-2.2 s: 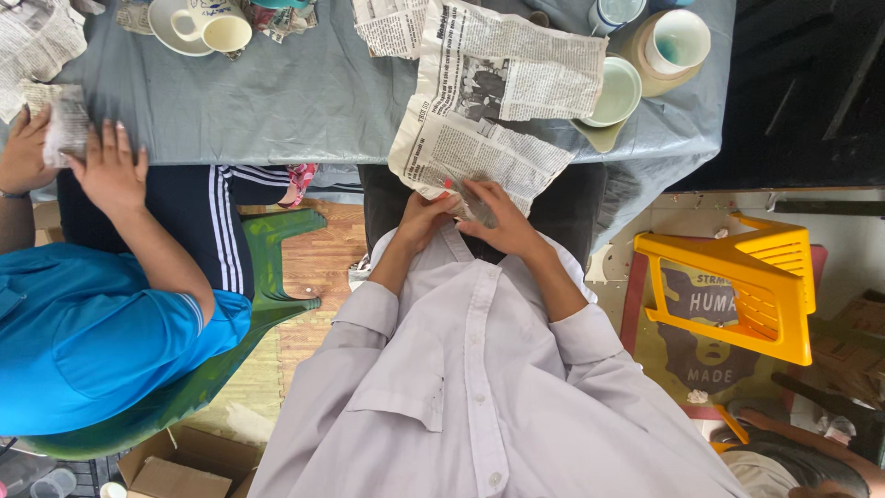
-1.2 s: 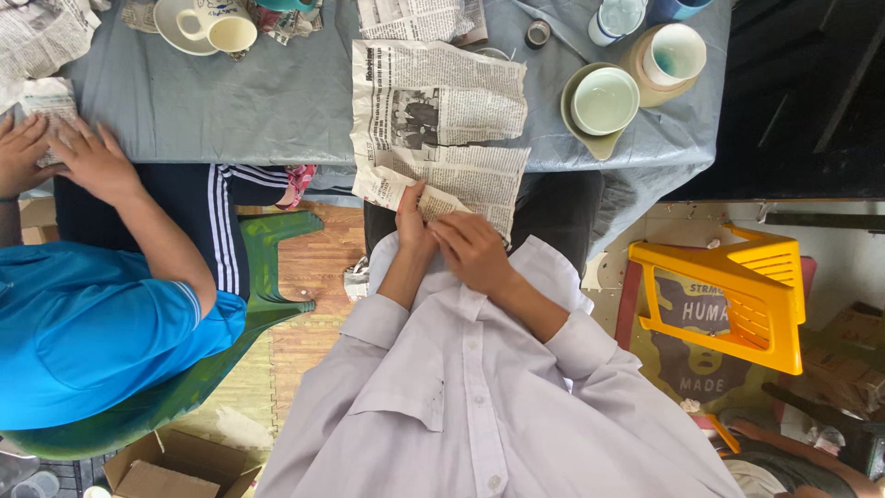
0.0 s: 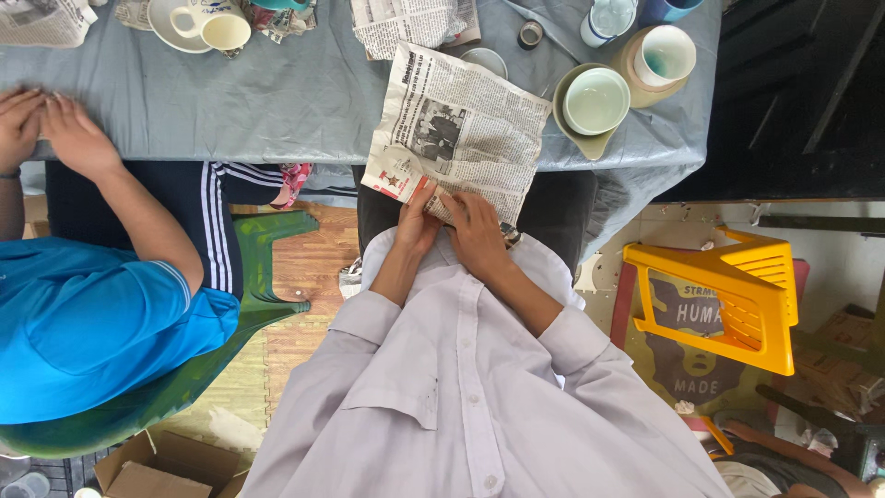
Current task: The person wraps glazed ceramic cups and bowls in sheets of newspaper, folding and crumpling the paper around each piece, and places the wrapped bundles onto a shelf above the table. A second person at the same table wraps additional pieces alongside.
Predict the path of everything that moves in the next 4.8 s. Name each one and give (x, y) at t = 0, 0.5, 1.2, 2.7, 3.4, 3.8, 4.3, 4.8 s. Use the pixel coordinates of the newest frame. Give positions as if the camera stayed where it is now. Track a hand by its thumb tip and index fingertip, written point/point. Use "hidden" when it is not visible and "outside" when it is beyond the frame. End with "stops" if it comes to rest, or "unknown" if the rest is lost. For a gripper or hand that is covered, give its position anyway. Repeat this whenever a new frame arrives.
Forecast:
large newspaper sheet with red and orange advert: (456, 136) (448, 142) (438, 148) (406, 168) (403, 172) (396, 172) stops
left hand: (431, 179)/(433, 166) (429, 177)/(436, 167) (420, 173)/(423, 163) (403, 171)/(411, 159) (412, 178)/(411, 158) (417, 177)/(412, 156) (406, 180)/(400, 154) (400, 188)/(412, 151)
right hand: (451, 226)/(444, 194) (444, 224)/(445, 193) (440, 227)/(446, 201) (431, 234)/(447, 204) (441, 219)/(435, 215) (440, 223)/(437, 211) (437, 231)/(432, 214) (452, 218)/(435, 238)

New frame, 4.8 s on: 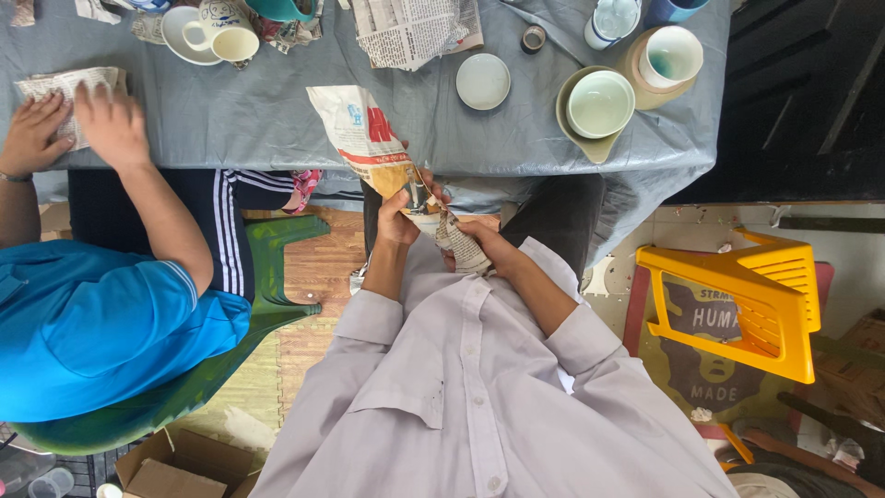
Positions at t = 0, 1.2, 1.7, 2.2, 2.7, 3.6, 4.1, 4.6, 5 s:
large newspaper sheet with red and orange advert: (401, 180) (448, 168) (468, 188) (476, 188) (463, 190) (466, 200) (465, 214) stops
left hand: (404, 193)/(417, 156) (470, 212)/(462, 192) (483, 231)/(478, 202) (491, 229)/(482, 195) (486, 221)/(476, 194) (488, 226)/(479, 194) (487, 229)/(480, 201) stops
right hand: (457, 222)/(441, 242) (457, 265)/(452, 249) (477, 238)/(473, 225) (489, 218)/(477, 210) (458, 220)/(471, 196) (456, 223)/(477, 185) (455, 223)/(474, 213) (457, 220)/(470, 204) (457, 219)/(463, 211)

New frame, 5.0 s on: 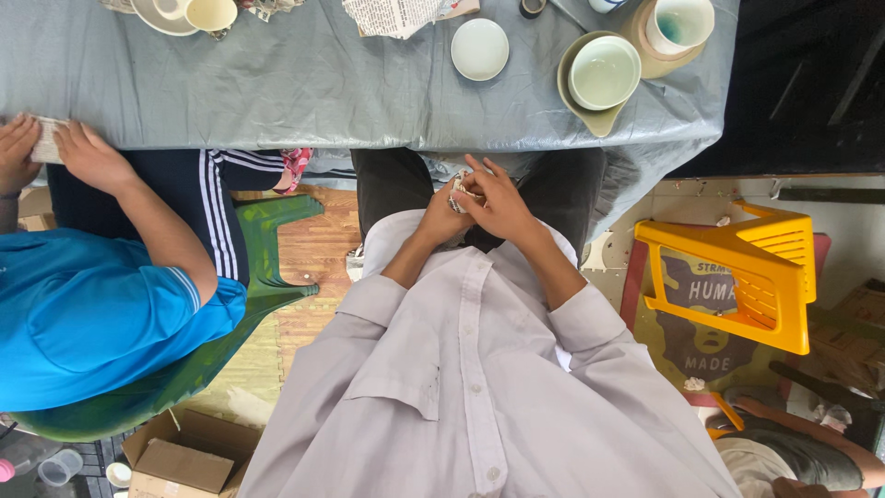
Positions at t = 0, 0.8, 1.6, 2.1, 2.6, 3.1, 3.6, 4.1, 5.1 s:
large newspaper sheet with red and orange advert: (462, 194) (470, 201) outside hidden hidden hidden hidden hidden hidden
left hand: (485, 213)/(479, 180) (492, 232)/(476, 196) outside unknown
right hand: (454, 196)/(460, 189) (474, 195)/(471, 186) (457, 81)/(465, 80) (444, 92)/(461, 89) (445, 102)/(461, 101) (447, 105)/(459, 102) (452, 107)/(458, 102) (451, 109)/(452, 95) (451, 115)/(452, 100)

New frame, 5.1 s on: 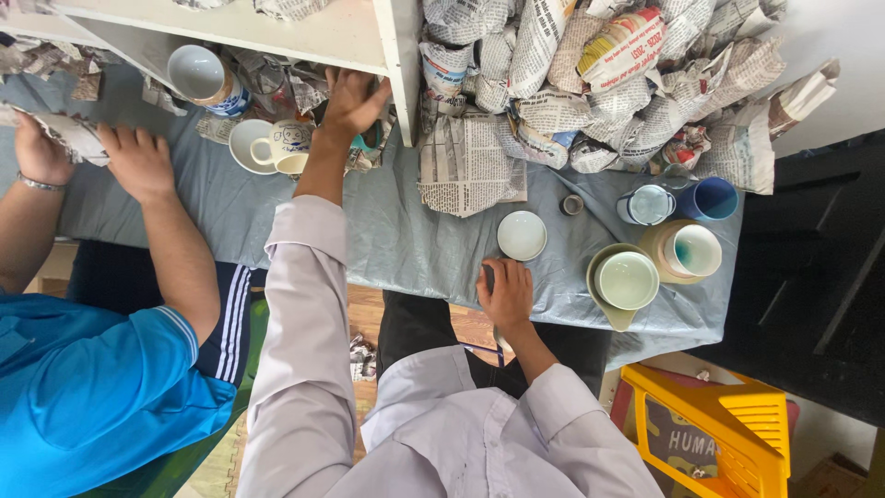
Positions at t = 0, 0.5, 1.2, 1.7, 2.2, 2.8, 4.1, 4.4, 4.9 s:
small pale blue ceramic dish: (521, 235) (521, 235) (521, 235) (521, 235) (521, 235) (521, 235) (521, 235) (521, 235) (560, 229)
newspaper piece with red pictures: hidden hidden (411, 293) (533, 376) (574, 360) (557, 404) (513, 378) (495, 399) (505, 370)
newspaper piece with black-and-white photo: hidden hidden (393, 229) (464, 265) (408, 218) (412, 229) stops
left hand: (396, 75)/(384, 48) (351, 55)/(324, 18) (408, 251)/(395, 239) (459, 284)/(456, 267) (416, 236)/(377, 209) (479, 301)/(482, 290) (432, 282)/(427, 267) (429, 283)/(422, 267) (431, 280)/(435, 273)
right hand: (482, 273)/(486, 262) (482, 273)/(487, 263) (480, 261)/(486, 253) (516, 265)/(515, 261) (546, 276)/(553, 282) (531, 293)/(537, 280) (548, 278)/(539, 266) (544, 246)/(526, 235) (558, 229)/(567, 224)

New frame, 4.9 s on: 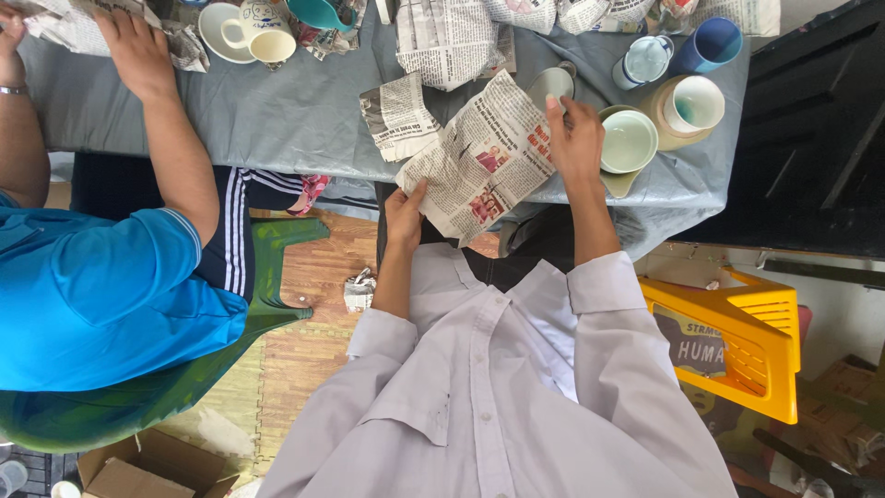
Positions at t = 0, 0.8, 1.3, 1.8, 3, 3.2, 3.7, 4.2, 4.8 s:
small pale blue ceramic dish: (552, 90) (496, 160) (531, 76) (529, 84) (529, 84) (529, 84) (529, 84) (529, 84) (541, 65)
newspaper piece with red pictures: (481, 156) (523, 147) (551, 148) stops
newspaper piece with black-and-white photo: (398, 118) (398, 118) (369, 88) (441, 139) (451, 180) (489, 155) (503, 154) (494, 160) (462, 168)
left hand: (425, 175)/(429, 170) (457, 166)/(431, 133) (357, 130)/(349, 104) (415, 169)/(414, 160) (428, 184)/(422, 188) (463, 203)/(457, 197) (455, 149)/(442, 149) (448, 164)/(440, 157) (410, 165)/(400, 160)
right hand: (552, 99)/(562, 98) (513, 156)/(522, 137) (539, 95)/(544, 84) (466, 165)/(482, 130) (496, 178)/(492, 162) (515, 176)/(506, 164) (525, 186)/(533, 173) (539, 114)/(552, 103) (563, 54)/(568, 62)

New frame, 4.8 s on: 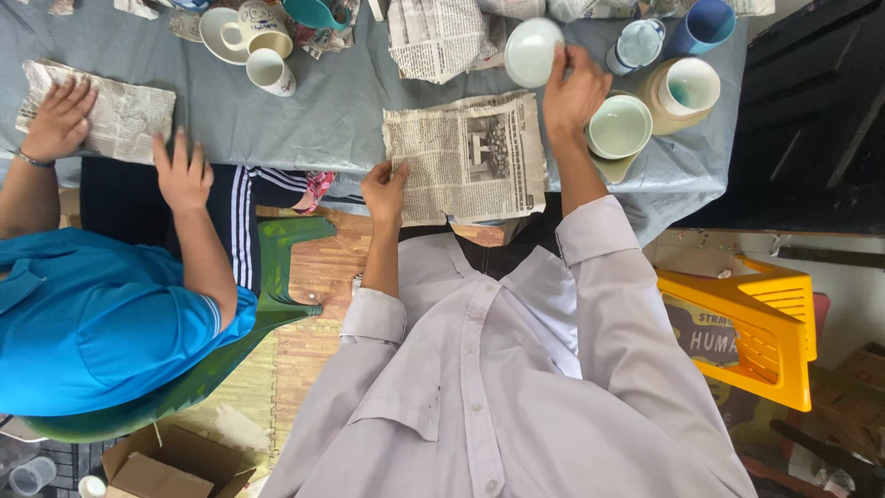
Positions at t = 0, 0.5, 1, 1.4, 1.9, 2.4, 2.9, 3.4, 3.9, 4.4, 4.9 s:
small pale blue ceramic dish: (534, 53) (459, 157) hidden hidden hidden hidden hidden hidden hidden hidden hidden
newspaper piece with black-and-white photo: (460, 160) (458, 151) (481, 142) (483, 141) (486, 139) (485, 128) (488, 130) (484, 129) (477, 167) (468, 148) (483, 163)
left hand: (408, 158)/(399, 154) (411, 157)/(386, 142) (453, 151)/(453, 136) (438, 207)/(470, 165) (462, 185)/(471, 169) (487, 169)/(479, 153) (485, 155)/(478, 126) (455, 155)/(439, 150) (463, 195)/(463, 183) (461, 186)/(450, 163) (491, 196)/(481, 174)
right hand: (556, 40)/(561, 49) (472, 140)/(480, 139) (474, 143)/(482, 142) (474, 148)/(484, 136) (479, 143)/(488, 148) (485, 144)/(490, 141) (467, 193)/(464, 176) (465, 181)/(461, 167) (464, 226)/(458, 216) (482, 211)/(516, 182) (490, 200)/(500, 173)

